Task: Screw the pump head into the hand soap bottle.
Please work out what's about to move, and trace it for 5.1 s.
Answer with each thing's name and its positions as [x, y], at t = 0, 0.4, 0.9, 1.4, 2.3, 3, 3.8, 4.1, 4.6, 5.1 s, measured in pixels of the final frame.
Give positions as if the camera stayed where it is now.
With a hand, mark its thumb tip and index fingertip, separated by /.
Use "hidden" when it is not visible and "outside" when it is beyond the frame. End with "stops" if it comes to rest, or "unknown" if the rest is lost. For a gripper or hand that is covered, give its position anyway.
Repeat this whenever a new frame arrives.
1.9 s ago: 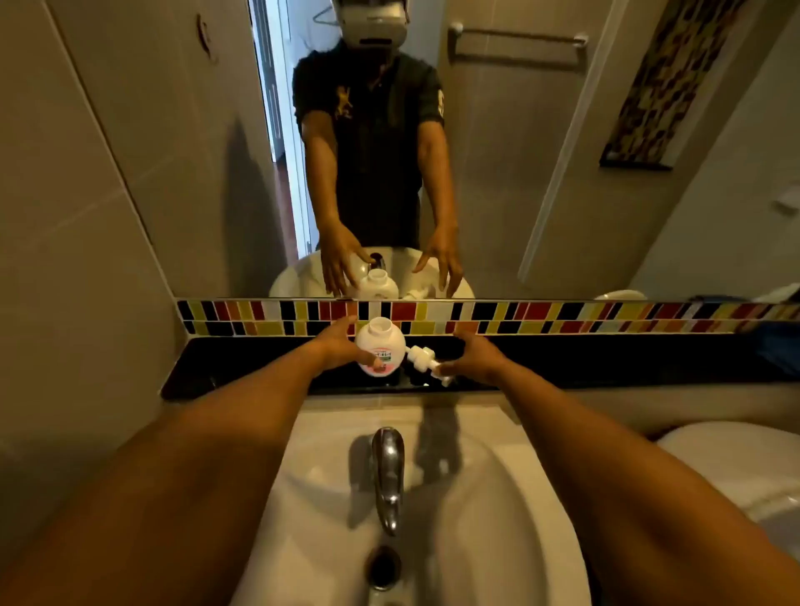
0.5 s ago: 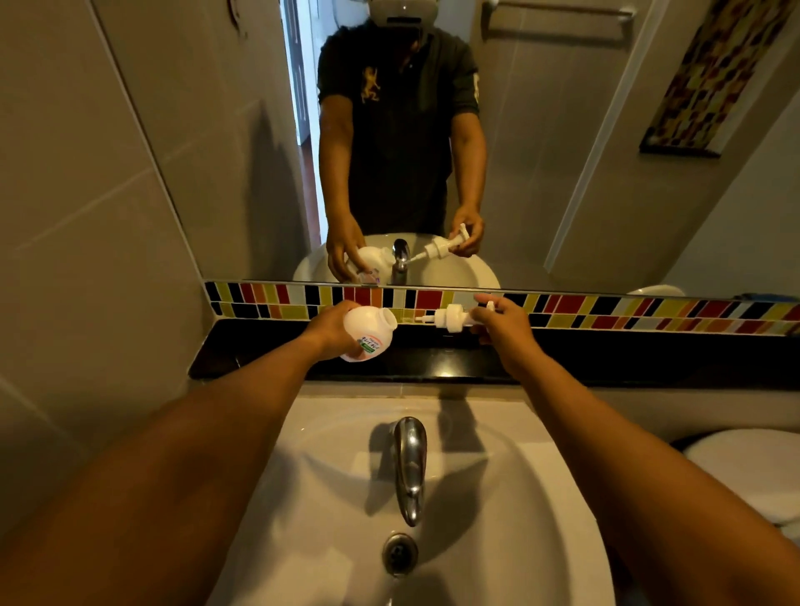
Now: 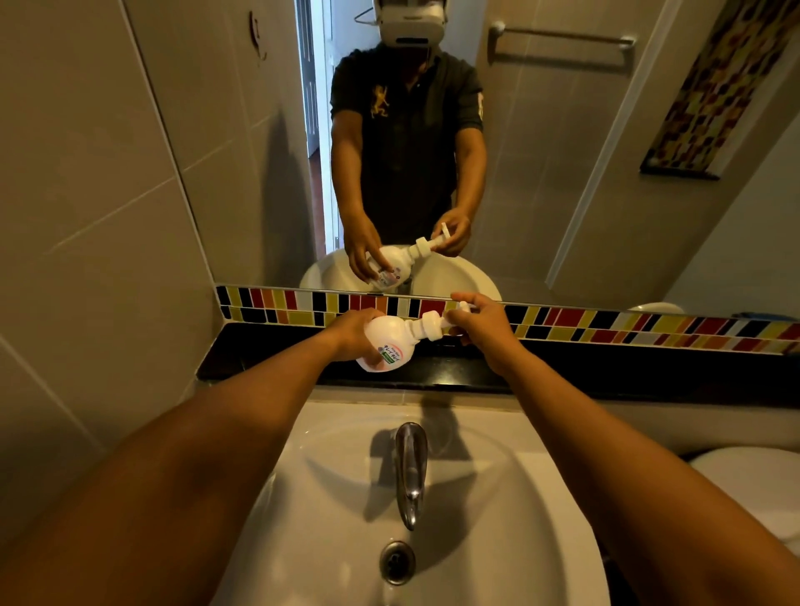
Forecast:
white hand soap bottle: [388, 344] [400, 348] [403, 346] [409, 328] [406, 325] [409, 321] [407, 319] [409, 321] [414, 319] [424, 313]
white pump head: [441, 322] [441, 323] [447, 319] [452, 296] [450, 291] [457, 288] [453, 284] [455, 287] [458, 282] [476, 266]
left hand: [383, 365]/[384, 323] [395, 368]/[398, 331] [398, 360]/[399, 335] [406, 342]/[405, 317] [403, 340]/[402, 314] [406, 336]/[403, 310] [405, 333]/[402, 308] [405, 335]/[401, 309] [414, 330]/[409, 310] [422, 312]/[420, 301]
right hand: [446, 311]/[450, 297] [437, 316]/[448, 297] [433, 331]/[441, 309] [434, 311]/[432, 309] [433, 306]/[430, 308] [429, 291]/[430, 312] [436, 306]/[434, 304] [431, 294]/[429, 306] [436, 287]/[437, 298] [438, 267]/[443, 281]

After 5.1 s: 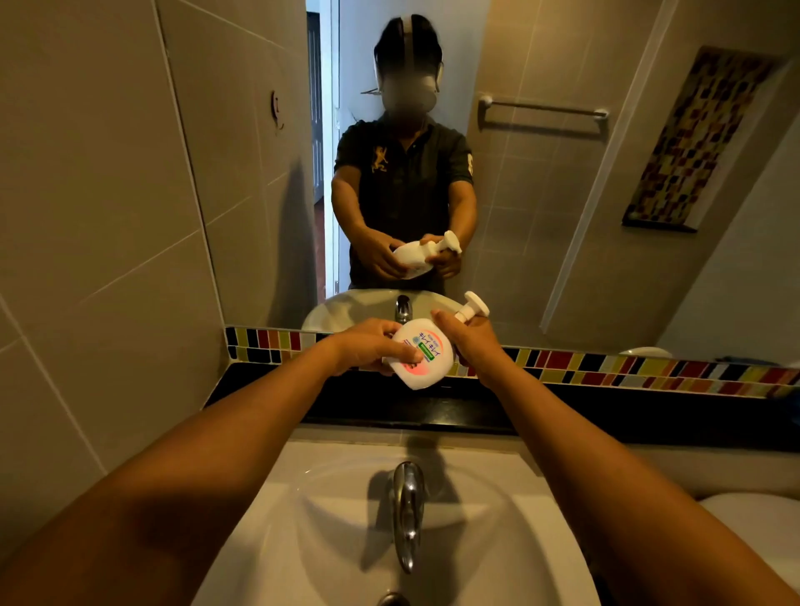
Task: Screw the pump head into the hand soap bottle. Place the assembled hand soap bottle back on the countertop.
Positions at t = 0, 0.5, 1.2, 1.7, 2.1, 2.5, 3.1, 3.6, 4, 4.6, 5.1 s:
white hand soap bottle: [421, 354] [421, 353] [425, 361] [420, 362] [416, 373] stops
white pump head: [468, 311] [468, 312] [464, 316] [441, 320] [424, 336] stops
left hand: [419, 353]/[417, 342] [417, 349]/[417, 344] [427, 365]/[420, 348] [419, 371]/[414, 350] [413, 389]/[406, 358] [413, 389]/[406, 359] [413, 393]/[404, 367] stops
right hand: [434, 312]/[438, 324] [434, 310]/[436, 321] [437, 320]/[437, 334] [431, 364]/[430, 356] [430, 378]/[427, 359] [429, 383]/[426, 359] [423, 338]/[430, 313] [412, 338]/[431, 326] [416, 338]/[426, 326] [416, 339]/[430, 328] [423, 345]/[429, 323]

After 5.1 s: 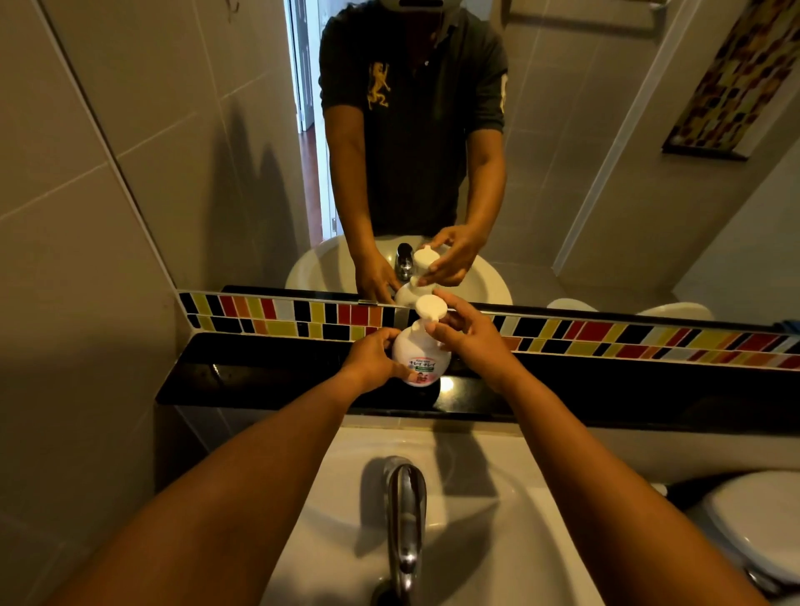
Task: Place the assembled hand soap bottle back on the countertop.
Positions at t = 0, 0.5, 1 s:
right hand: [427, 324]/[436, 291] [423, 325]/[435, 296] [440, 364]/[454, 329]

